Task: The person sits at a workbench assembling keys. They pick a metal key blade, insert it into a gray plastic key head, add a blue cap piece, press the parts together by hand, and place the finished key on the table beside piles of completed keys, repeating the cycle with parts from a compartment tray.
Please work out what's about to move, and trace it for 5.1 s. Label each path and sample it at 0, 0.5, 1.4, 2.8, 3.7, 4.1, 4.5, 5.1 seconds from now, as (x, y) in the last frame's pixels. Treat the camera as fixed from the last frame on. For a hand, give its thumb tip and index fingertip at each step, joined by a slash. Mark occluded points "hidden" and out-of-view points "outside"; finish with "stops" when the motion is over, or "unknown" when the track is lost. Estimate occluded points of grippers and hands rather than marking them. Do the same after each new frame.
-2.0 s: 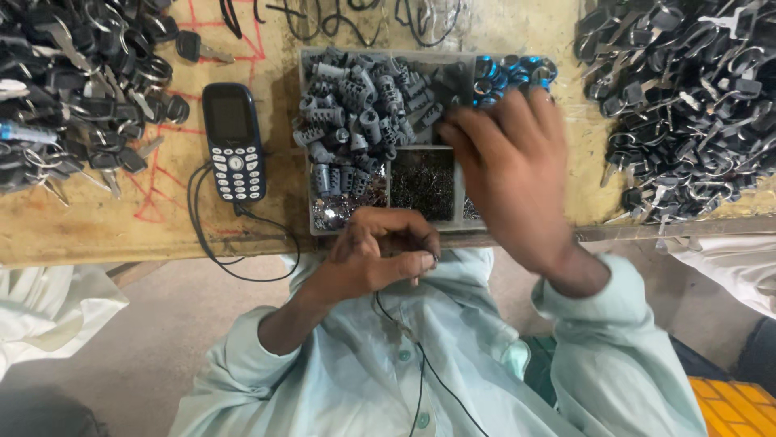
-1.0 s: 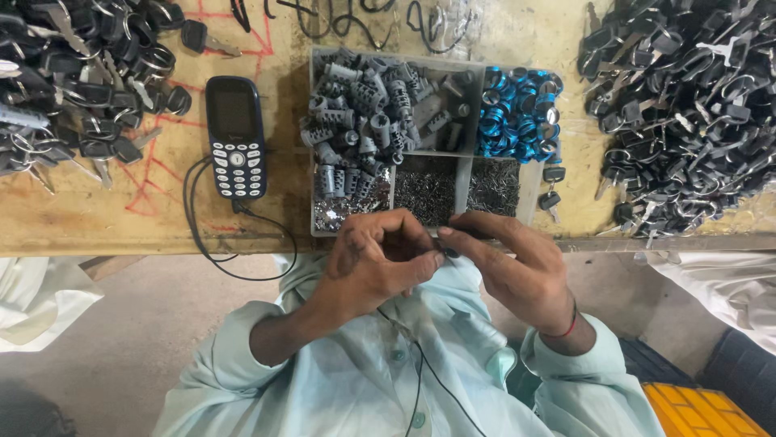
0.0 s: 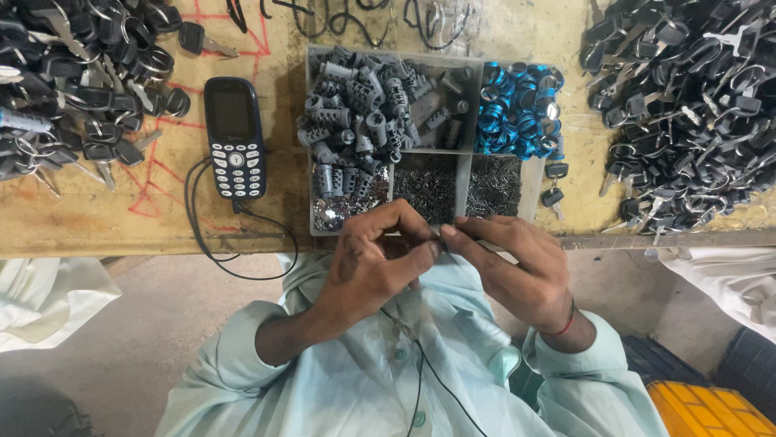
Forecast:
gray lock cylinder: (445, 245) (450, 241) (445, 235) (423, 229) (426, 232) (431, 238) (444, 257) (486, 311)
blue metal cap: hidden hidden (464, 232) (435, 231) (440, 234) (443, 240) (455, 259) hidden
black keys on ring with lock cylinder: (555, 176) (555, 176) (555, 176) (555, 176) (555, 176) (552, 176) (533, 230) (474, 279)
left hand: (435, 248)/(429, 246) (440, 242)/(440, 220) (438, 255)/(445, 240) (427, 239)/(437, 213) (429, 236)/(439, 215) (436, 239)/(445, 219) (452, 259)/(460, 238) (444, 290)/(442, 284)
right hand: (467, 248)/(450, 233) (459, 245)/(459, 216) (474, 246)/(472, 223) (517, 187)/(521, 172) (589, 188)/(602, 171) (544, 211)/(565, 194) (518, 251)/(580, 237) (477, 334)/(457, 272)

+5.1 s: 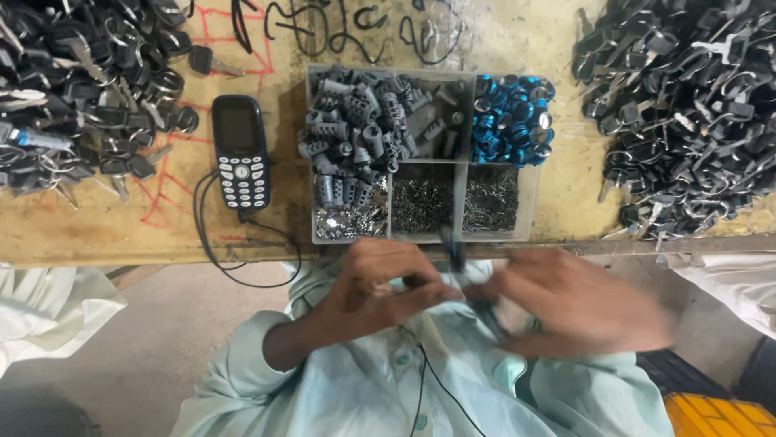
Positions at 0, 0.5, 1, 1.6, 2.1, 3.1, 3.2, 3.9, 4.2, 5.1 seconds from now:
small metal shutter piece: hidden hidden hidden (397, 233) (442, 247) (432, 238) (433, 237) (440, 234) (440, 238) (443, 250)
left hand: (446, 298)/(444, 291) (375, 235)/(371, 218) (380, 240)/(373, 228) (396, 233)/(394, 225) (434, 251)/(446, 236) (428, 242)/(427, 237) (422, 232)/(422, 231) (435, 239)/(434, 231) (429, 241)/(439, 235) (435, 258)/(435, 244)
right hand: (480, 341)/(458, 279) (440, 232)/(446, 217) (441, 221)/(441, 207) (439, 236)/(441, 223) (454, 254)/(451, 247) (472, 236)/(475, 219) (484, 221)/(495, 210) (476, 248)/(488, 234) (449, 248)/(459, 237) (456, 255)/(467, 245)

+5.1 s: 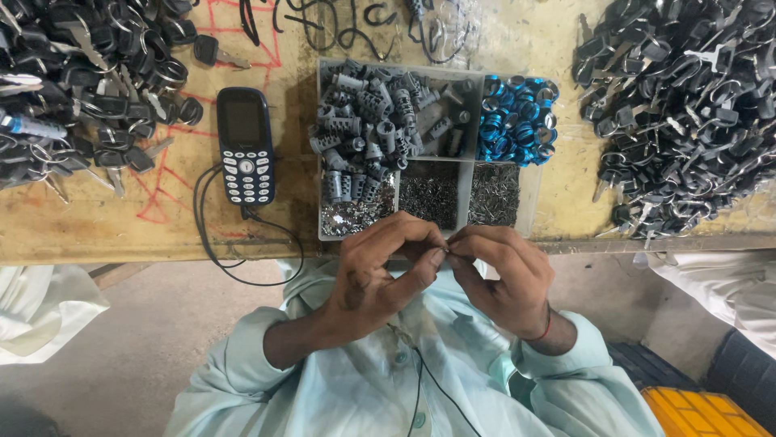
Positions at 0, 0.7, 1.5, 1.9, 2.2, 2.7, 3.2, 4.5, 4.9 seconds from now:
gray lock cylinder: hidden hidden (453, 231) (443, 238) (435, 238) (450, 245) (456, 241) (428, 238) (437, 242)
blue metal cap: hidden hidden hidden hidden hidden hidden (471, 241) (432, 244) (442, 246)
black keys on ring: hidden hidden hidden hidden hidden hidden hidden (555, 165) (520, 242)
left hand: (436, 255)/(436, 242) (424, 257)/(431, 250) (433, 252)/(437, 249) (436, 246)/(433, 242) (433, 244)/(425, 235) (437, 253)/(444, 239) (440, 263)/(445, 256) (423, 254)/(433, 232) (420, 250)/(439, 227)
right hand: (454, 253)/(466, 243) (449, 252)/(449, 215) (454, 247)/(446, 220) (464, 242)/(446, 221) (460, 249)/(439, 230) (513, 135)/(522, 121) (480, 247)/(472, 233) (536, 171)/(557, 157) (547, 239)/(531, 227)

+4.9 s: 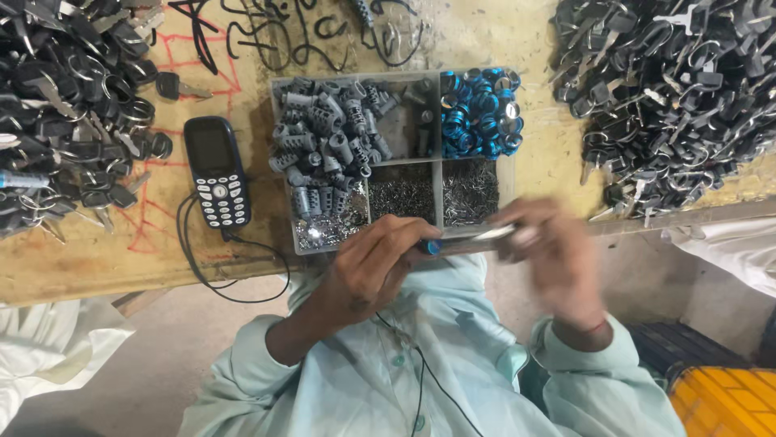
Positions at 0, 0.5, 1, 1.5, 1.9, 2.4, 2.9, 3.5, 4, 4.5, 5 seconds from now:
gray lock cylinder: (420, 245) (489, 183) (556, 124) (568, 124) stops
blue metal cap: (432, 246) (472, 213) (515, 176) (563, 136) stops
black keys on ring: (507, 235) (449, 252) (555, 165) stops
small metal shutter piece: hidden hidden hidden hidden hidden (355, 233) (418, 238) (424, 243) (416, 236) (416, 236) (426, 241)
left hand: (412, 253)/(424, 229) (433, 267)/(442, 236) (366, 236)/(360, 227) (367, 232)/(360, 229) (369, 233)/(359, 231) (364, 240)/(351, 231) (404, 245)/(410, 229) (412, 254)/(420, 221) (412, 238)/(416, 234) (411, 237)/(414, 231) (417, 244)/(425, 234)
right hand: (539, 229)/(521, 218) (464, 259)/(444, 217) (556, 169)/(568, 138) (421, 221)/(425, 207) (422, 218)/(421, 204) (438, 214)/(436, 203) (442, 235)/(432, 235) (437, 245)/(437, 232) (456, 215)/(460, 203) (479, 212)/(486, 198) (434, 245)/(440, 233)

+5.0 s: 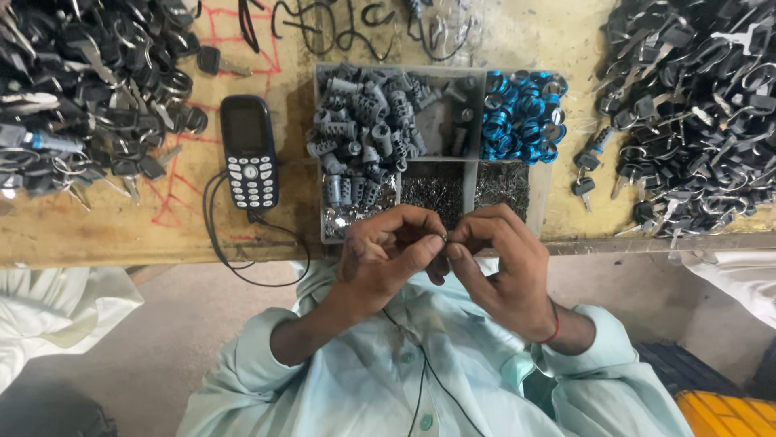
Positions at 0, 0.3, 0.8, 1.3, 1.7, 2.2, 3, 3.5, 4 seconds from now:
gray lock cylinder: hidden hidden hidden hidden hidden (464, 233) (450, 244) (454, 240) (463, 243)
left hand: (435, 243)/(443, 233) (441, 250)/(442, 240) (438, 247)/(442, 238) (435, 258)/(439, 246) (433, 247)/(438, 241) (445, 240)/(446, 239) (443, 247)/(432, 240) (447, 248)/(447, 235) (453, 265)/(454, 258)
right hand: (450, 245)/(458, 234) (461, 249)/(464, 239) (463, 242)/(465, 233) (463, 247)/(454, 242) (479, 157)/(487, 145) (480, 244)/(471, 219) (489, 248)/(460, 229) (522, 155)/(533, 138) (493, 258)/(478, 235)

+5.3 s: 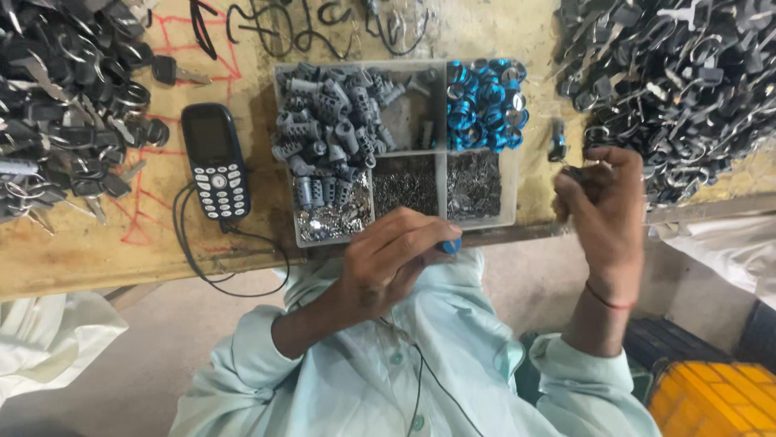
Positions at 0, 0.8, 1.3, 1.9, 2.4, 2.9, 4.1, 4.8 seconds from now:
gray lock cylinder: (558, 127) (455, 193) (450, 199) (452, 204) (450, 204) (455, 202) (429, 211) hidden
blue metal cap: (559, 141) (465, 203) (459, 206) (457, 207) (453, 208) (460, 205) (434, 215) hidden
black keys on ring: (580, 178) (486, 225) (476, 225) (474, 224) (469, 226) (475, 221) (445, 232) hidden
left hand: (445, 251)/(452, 225) (439, 255)/(442, 234) (447, 253)/(448, 220) (446, 256)/(444, 225) (448, 259)/(448, 223) (441, 251)/(444, 220) (441, 262)/(447, 244) (361, 232)/(358, 213)
right hand: (559, 174)/(584, 160) (477, 237)/(519, 231) (474, 244)/(503, 226) (467, 241)/(499, 224) (466, 243)/(493, 224) (467, 237)/(502, 225) (440, 279)/(462, 231) (429, 232)/(425, 207)

